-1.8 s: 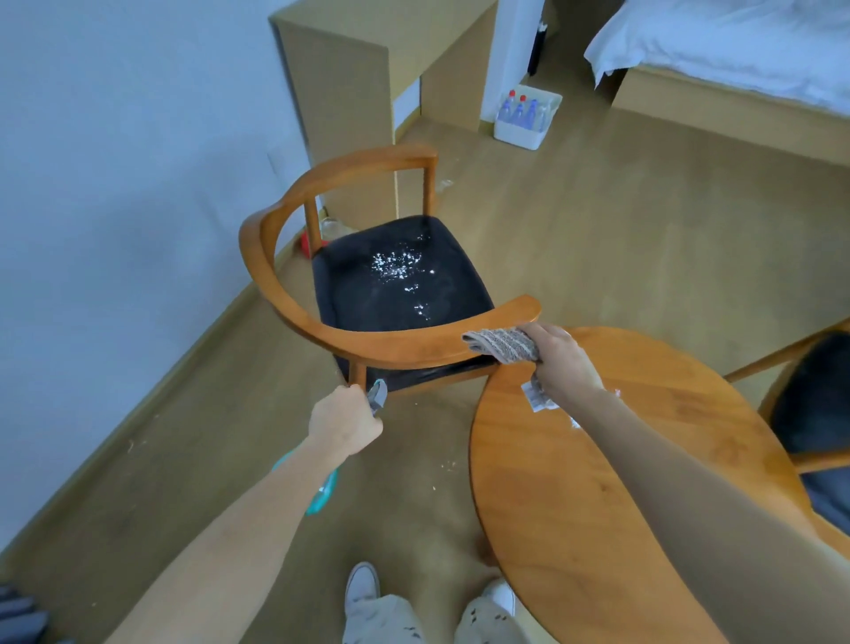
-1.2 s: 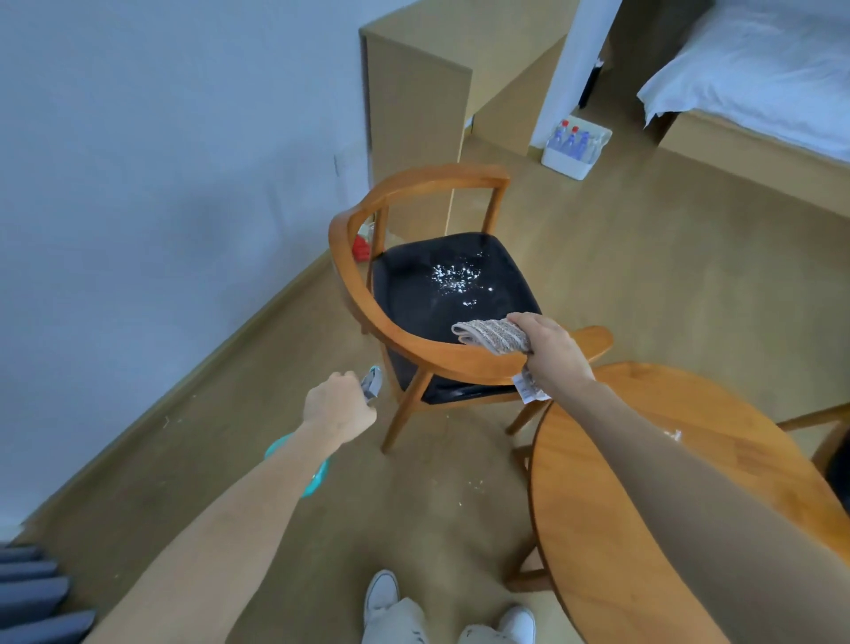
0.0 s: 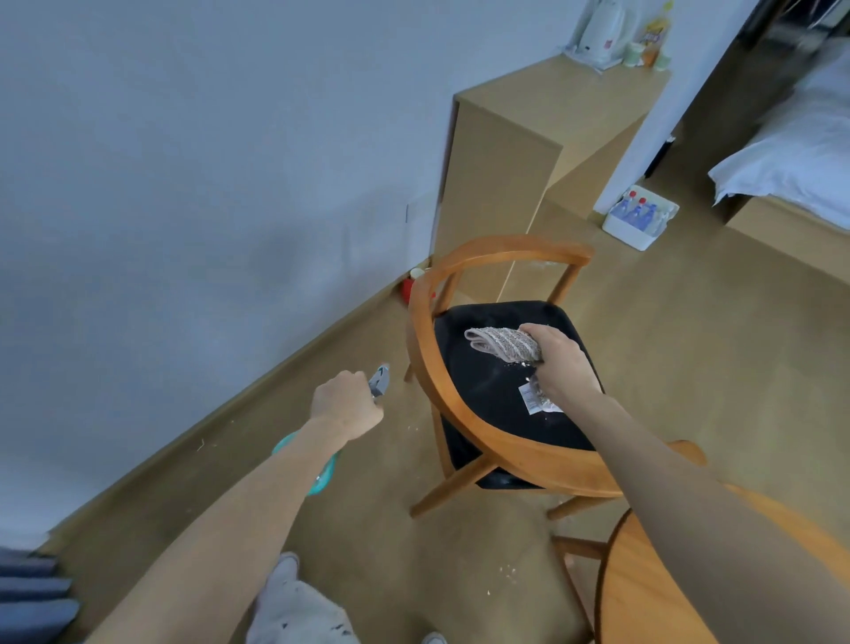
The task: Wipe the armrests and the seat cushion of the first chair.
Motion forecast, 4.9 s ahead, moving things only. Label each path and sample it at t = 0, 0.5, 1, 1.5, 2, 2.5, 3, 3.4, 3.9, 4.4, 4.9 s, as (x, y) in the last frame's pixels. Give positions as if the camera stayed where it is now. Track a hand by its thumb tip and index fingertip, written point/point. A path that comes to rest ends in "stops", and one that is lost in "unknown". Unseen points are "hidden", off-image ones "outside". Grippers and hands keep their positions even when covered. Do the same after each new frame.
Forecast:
teal spray bottle: (324, 473) (251, 343) (256, 288) (284, 248) (306, 208) (338, 219) (385, 203) (421, 198) (452, 188) (479, 195) (507, 196)
grey striped cleaning cloth: (513, 348) (449, 299) (456, 263) (456, 229) (442, 222) (484, 215) (518, 212) (542, 210) (561, 207) (587, 228) (599, 233)
left hand: (370, 395)/(361, 389) (331, 336)/(331, 330) (331, 287)/(327, 284) (346, 254)/(345, 252) (357, 219)/(362, 218) (390, 212)/(388, 207) (432, 198)/(432, 195) (460, 198)/(459, 197) (484, 194)/(487, 190) (514, 201)/(518, 199) (537, 210)/(538, 200)
right hand: (549, 363)/(523, 321) (471, 314)/(467, 281) (475, 277)/(475, 249) (472, 242)/(470, 220) (446, 232)/(462, 211) (490, 226)/(502, 210) (525, 223)/(532, 209) (547, 217)/(557, 207) (561, 213)/(575, 204) (583, 233)/(600, 226) (592, 234)/(613, 233)

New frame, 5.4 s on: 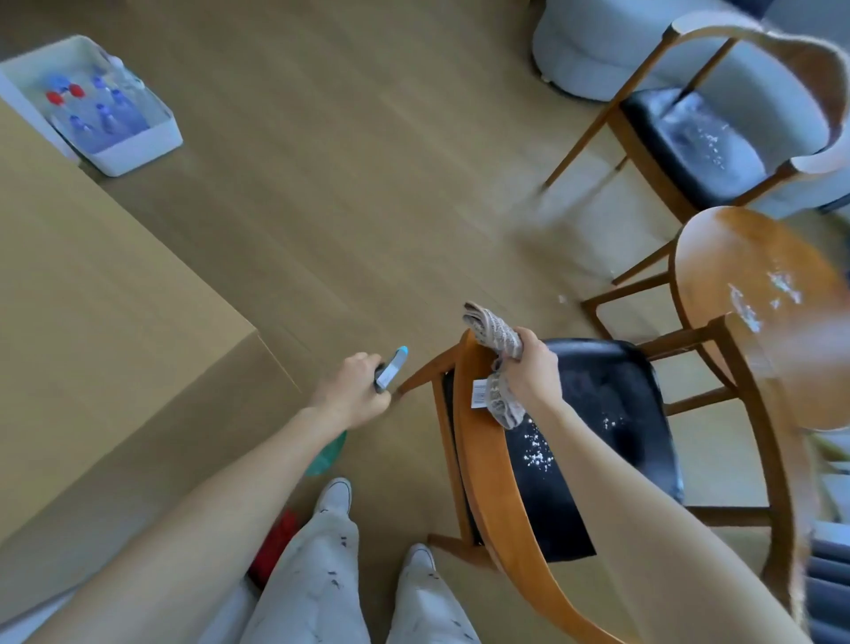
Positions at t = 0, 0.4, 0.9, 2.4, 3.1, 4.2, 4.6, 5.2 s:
teal spray bottle: (328, 453) (307, 425) (294, 426) (309, 428) (296, 440) (336, 505) (335, 514) outside
grey striped cleaning cloth: (499, 345) (485, 343) (456, 354) (455, 365) (468, 377) (470, 401) (473, 397) (483, 478)
left hand: (379, 385)/(379, 374) (365, 360)/(368, 347) (359, 367)/(362, 355) (360, 368)/(370, 355) (343, 379)/(351, 364) (370, 437)/(370, 426) (365, 444)/(369, 433) (406, 552)/(406, 546)
right hand: (512, 351)/(511, 328) (488, 319)/(485, 346) (476, 336)/(493, 320) (432, 344)/(449, 310) (438, 361)/(451, 369) (437, 381)/(448, 386) (441, 376)/(451, 384) (444, 472)/(457, 470)

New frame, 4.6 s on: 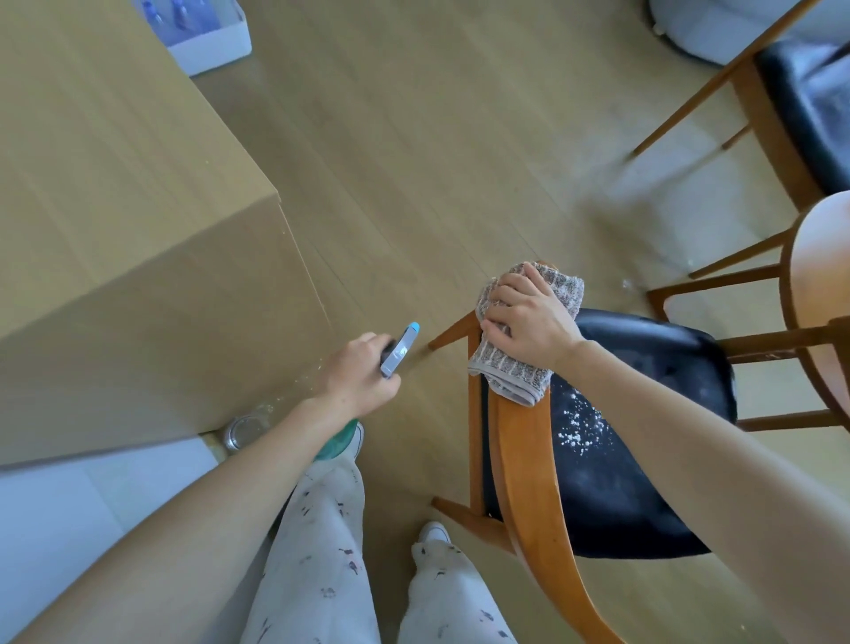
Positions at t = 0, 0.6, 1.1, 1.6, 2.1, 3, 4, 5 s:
teal spray bottle: (339, 440) (386, 601) outside outside outside outside outside outside
grey striped cleaning cloth: (521, 345) (515, 439) (531, 531) (567, 594) (615, 639) outside outside (840, 642)
left hand: (385, 371)/(392, 361) (410, 499)/(412, 492) (425, 616)/(421, 619) outside outside outside outside outside
right hand: (487, 313)/(495, 327) (471, 421)/(485, 425) (487, 522)/(507, 525) (530, 622)/(543, 596) outside outside outside outside

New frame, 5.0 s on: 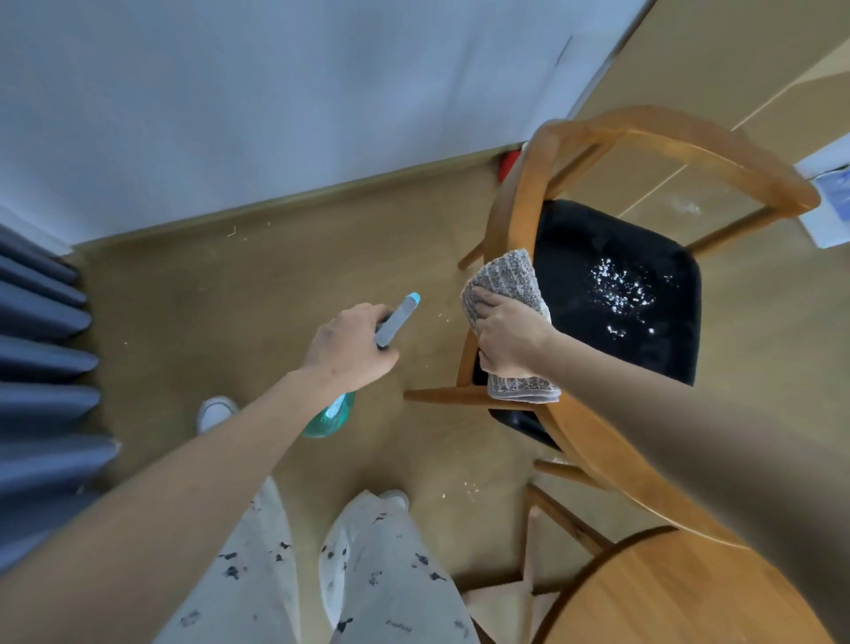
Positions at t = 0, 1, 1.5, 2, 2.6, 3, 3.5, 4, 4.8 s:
teal spray bottle: (329, 414) (363, 509) (488, 572) (519, 575) (507, 585) (519, 555) (603, 492) (692, 458) (737, 441)
grey striped cleaning cloth: (511, 319) (586, 428) (664, 482) (672, 490) (702, 517) (693, 510) (708, 520) (711, 518) (796, 514)
left hand: (386, 343)/(400, 323) (448, 449)/(460, 426) (567, 519)/(577, 488) (598, 523)/(606, 492) (590, 538)/(600, 516) (611, 523)/(626, 504) (690, 498)/(715, 499) (757, 490)/(762, 487) (794, 476)/(799, 485)
right hand: (475, 348)/(482, 323) (585, 483)/(563, 466) (683, 511)/(639, 507) (674, 512)/(634, 515) (685, 531)/(672, 520) (653, 542)/(710, 530) (688, 536)/(736, 538) (720, 499)/(725, 549) (814, 506)/(802, 526)

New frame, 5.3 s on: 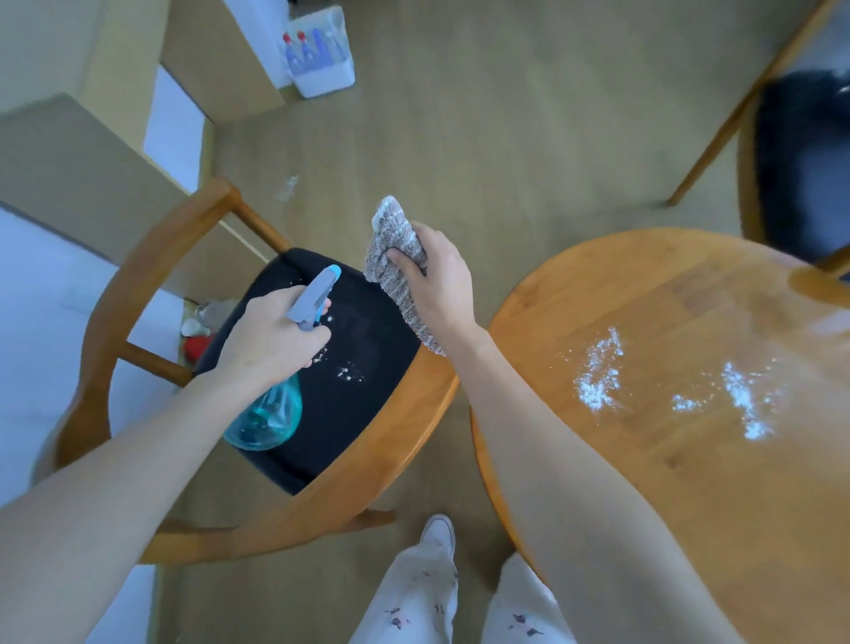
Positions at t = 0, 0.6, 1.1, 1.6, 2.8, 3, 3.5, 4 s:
teal spray bottle: (235, 428) outside hidden hidden outside outside outside outside
grey striped cleaning cloth: (397, 266) (10, 106) hidden hidden outside outside outside outside
right hand: (392, 248)/(401, 230) outside unknown

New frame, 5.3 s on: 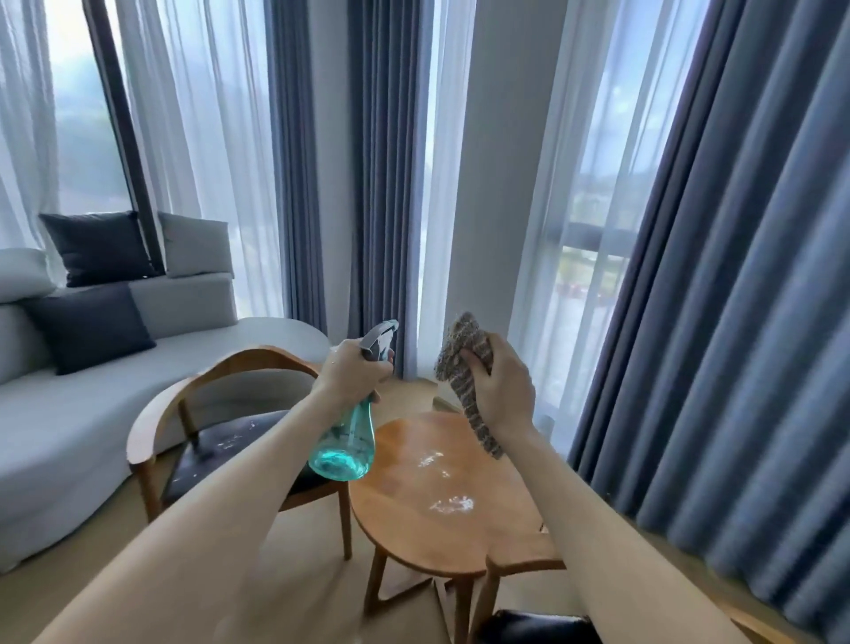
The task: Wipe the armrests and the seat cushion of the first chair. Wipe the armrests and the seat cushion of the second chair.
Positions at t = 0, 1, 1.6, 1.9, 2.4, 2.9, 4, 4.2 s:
teal spray bottle: (347, 438) (432, 409) (470, 541) (455, 612) (490, 628) outside outside outside
grey striped cleaning cloth: (464, 376) (545, 419) (676, 632) outside outside outside outside outside
left hand: (380, 372)/(387, 370) (482, 377)/(487, 378) (546, 540)/(543, 538) (523, 625)/(528, 629) outside outside outside outside
right hand: (467, 347)/(474, 341) (550, 391)/(579, 392) (697, 600)/(745, 619) outside outside outside outside outside

